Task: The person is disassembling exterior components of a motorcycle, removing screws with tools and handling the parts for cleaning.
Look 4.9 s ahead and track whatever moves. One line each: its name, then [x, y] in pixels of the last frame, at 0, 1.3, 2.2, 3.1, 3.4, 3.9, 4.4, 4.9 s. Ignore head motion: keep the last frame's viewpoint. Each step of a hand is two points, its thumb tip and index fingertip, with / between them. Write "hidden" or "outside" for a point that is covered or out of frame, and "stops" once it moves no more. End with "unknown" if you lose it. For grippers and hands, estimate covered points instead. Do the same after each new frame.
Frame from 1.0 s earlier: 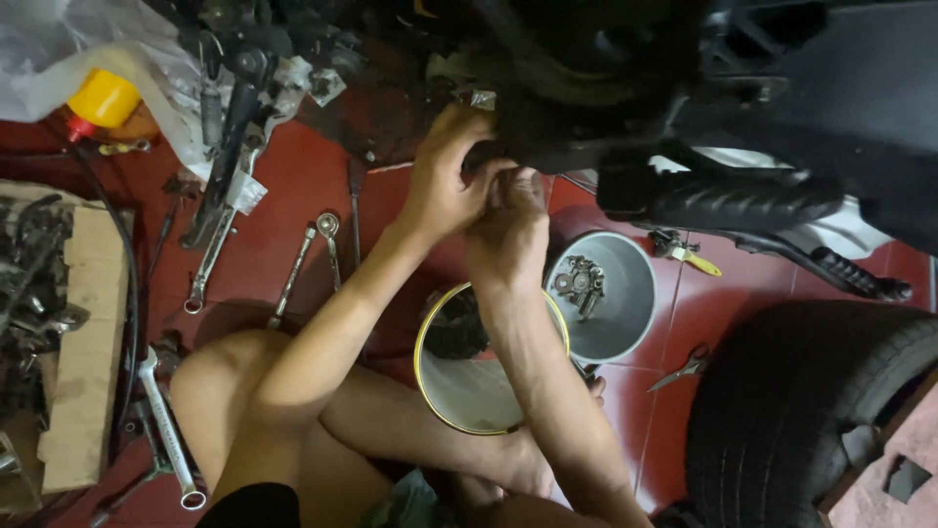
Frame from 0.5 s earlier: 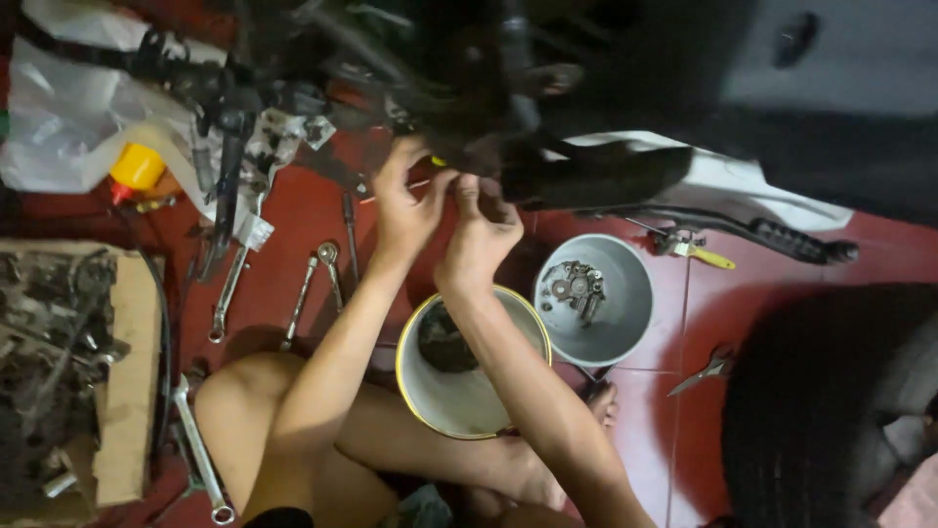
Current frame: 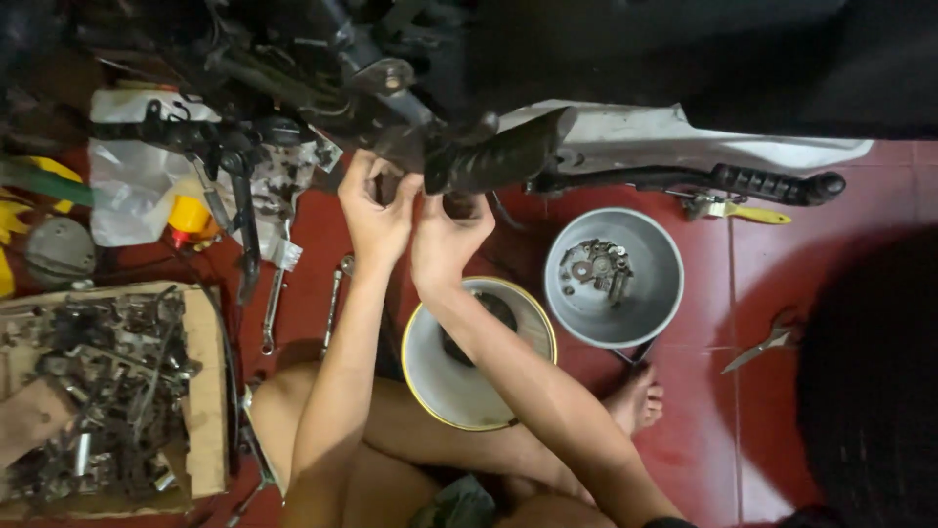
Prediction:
yellow-rimmed bucket: [476, 355] [476, 355] [476, 355] [476, 355] [476, 355] [476, 355] [496, 359] [754, 433]
left hand: [423, 170]/[403, 158] [383, 188]/[366, 164] [415, 171]/[400, 153] [415, 176]/[404, 170] [425, 171]/[400, 154] [416, 166]/[406, 160] [425, 176]/[418, 157] [409, 173]/[390, 150]
right hand: [427, 174]/[433, 180] [406, 219]/[397, 208] [444, 186]/[442, 202] [442, 195]/[447, 193] [435, 195]/[442, 190] [432, 194]/[441, 193] [561, 355]/[564, 326] [823, 482]/[855, 434]

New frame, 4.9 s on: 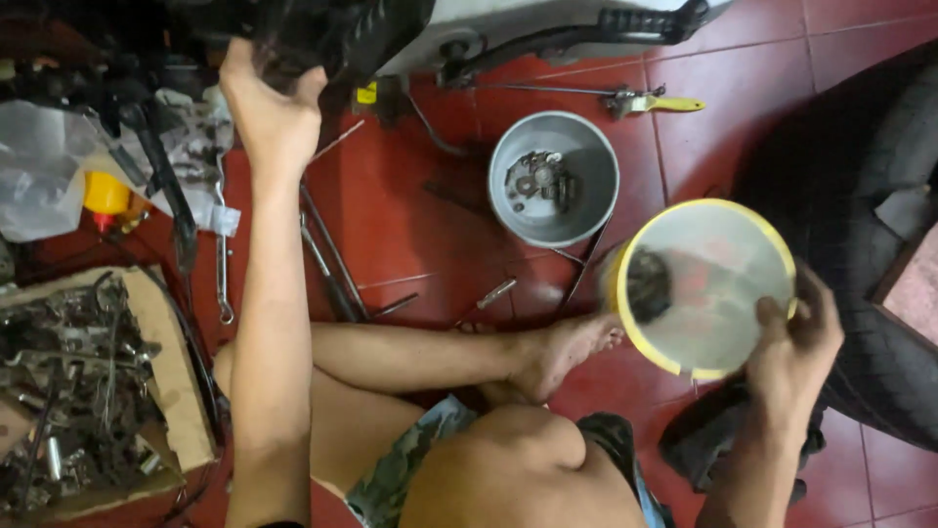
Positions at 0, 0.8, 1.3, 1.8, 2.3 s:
yellow-rimmed bucket: [701, 289] [681, 223] stops
black T-handle socket wrench: [560, 252] [560, 252] [489, 237] [451, 238] [395, 238]
left hand: [315, 75]/[285, 47] [323, 72]/[255, 12] [315, 77]/[253, 29] [323, 79]/[247, 18] [319, 76]/[255, 33]
right hand: [762, 314]/[786, 265] [508, 285]/[508, 241] [550, 271]/[539, 232] [498, 281]/[484, 261] [446, 276]/[435, 252]

